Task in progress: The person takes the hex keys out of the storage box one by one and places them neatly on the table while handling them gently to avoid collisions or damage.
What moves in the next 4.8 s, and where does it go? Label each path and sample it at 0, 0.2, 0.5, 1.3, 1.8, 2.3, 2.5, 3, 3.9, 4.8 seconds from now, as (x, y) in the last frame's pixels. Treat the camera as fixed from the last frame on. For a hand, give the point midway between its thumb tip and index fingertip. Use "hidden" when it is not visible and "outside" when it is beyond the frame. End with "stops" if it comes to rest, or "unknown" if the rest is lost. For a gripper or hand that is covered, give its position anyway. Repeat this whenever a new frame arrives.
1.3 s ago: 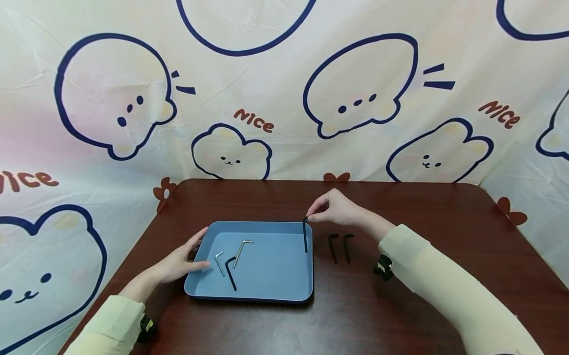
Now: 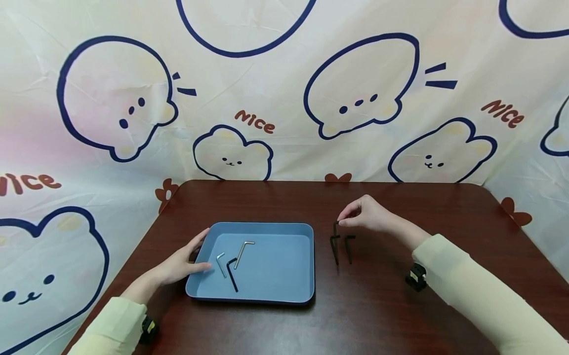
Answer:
black hex key: (335, 237) (342, 238) (351, 240) (361, 250) stops
right hand: (333, 223) (340, 224) (349, 227) (359, 236) (358, 237) (357, 237) (358, 237) (357, 238) (347, 226) (308, 222)

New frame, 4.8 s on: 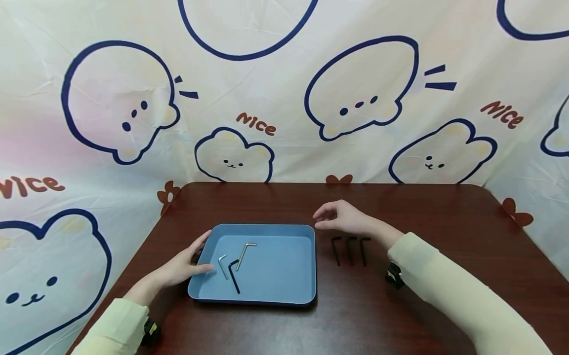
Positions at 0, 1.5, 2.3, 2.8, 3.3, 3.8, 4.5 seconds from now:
right hand: (309, 223) (255, 225) (237, 234) (238, 240) (243, 248) (244, 253) (246, 252)

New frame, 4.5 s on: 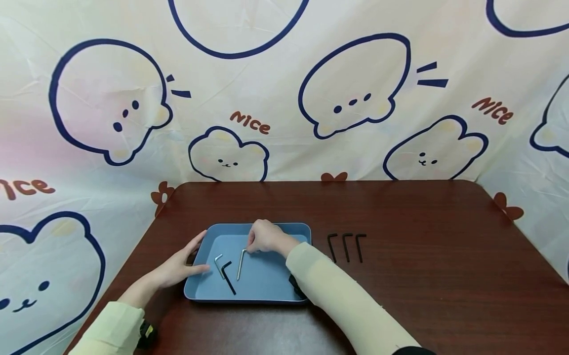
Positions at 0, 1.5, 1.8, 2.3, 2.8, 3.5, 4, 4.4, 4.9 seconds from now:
pale gold hex key: (241, 262) (263, 236) (268, 233) (278, 226) (291, 223) (323, 223) (345, 225) (364, 228) (373, 240)
right hand: (242, 252) (258, 222) (263, 221) (273, 213) (287, 209) (320, 210) (344, 211) (363, 215) (373, 226)

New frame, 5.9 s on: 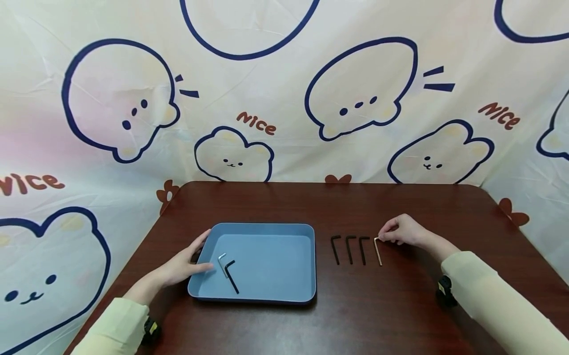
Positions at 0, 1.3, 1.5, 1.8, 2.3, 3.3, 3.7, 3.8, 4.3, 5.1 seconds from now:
right hand: (373, 238) (373, 238) (373, 238) (372, 236) (360, 225) (315, 225) (288, 231) (283, 232) (263, 228) (240, 234)

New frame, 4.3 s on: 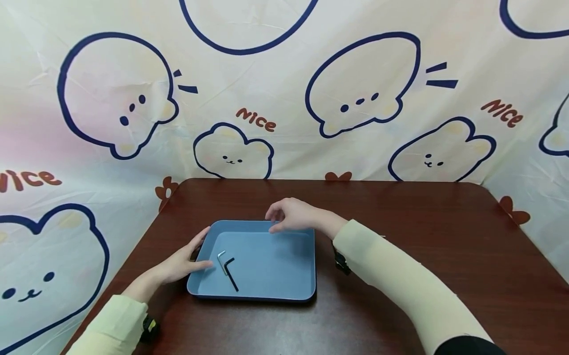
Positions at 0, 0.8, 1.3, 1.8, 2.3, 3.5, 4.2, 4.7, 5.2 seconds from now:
black hex key: (229, 274) (229, 274) (229, 274) (229, 274) (230, 274) (232, 268) (233, 264) (240, 255) (251, 241)
right hand: (263, 226) (240, 231) (228, 245) (225, 256) (226, 261) (231, 254) (230, 249) (235, 239) (248, 226)

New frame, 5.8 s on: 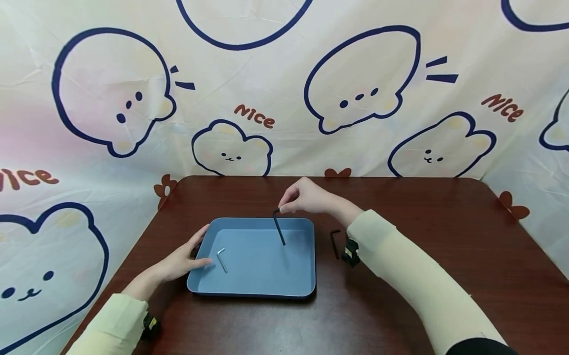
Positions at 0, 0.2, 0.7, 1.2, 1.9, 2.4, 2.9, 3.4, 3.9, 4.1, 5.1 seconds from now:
black hex key: (277, 226) (288, 222) (319, 222) (348, 225) (387, 229) (392, 235) (392, 241) stops
right hand: (274, 209) (285, 207) (317, 207) (347, 211) (386, 217) (392, 222) (392, 228) (391, 229) (391, 233) (390, 233) (358, 219)

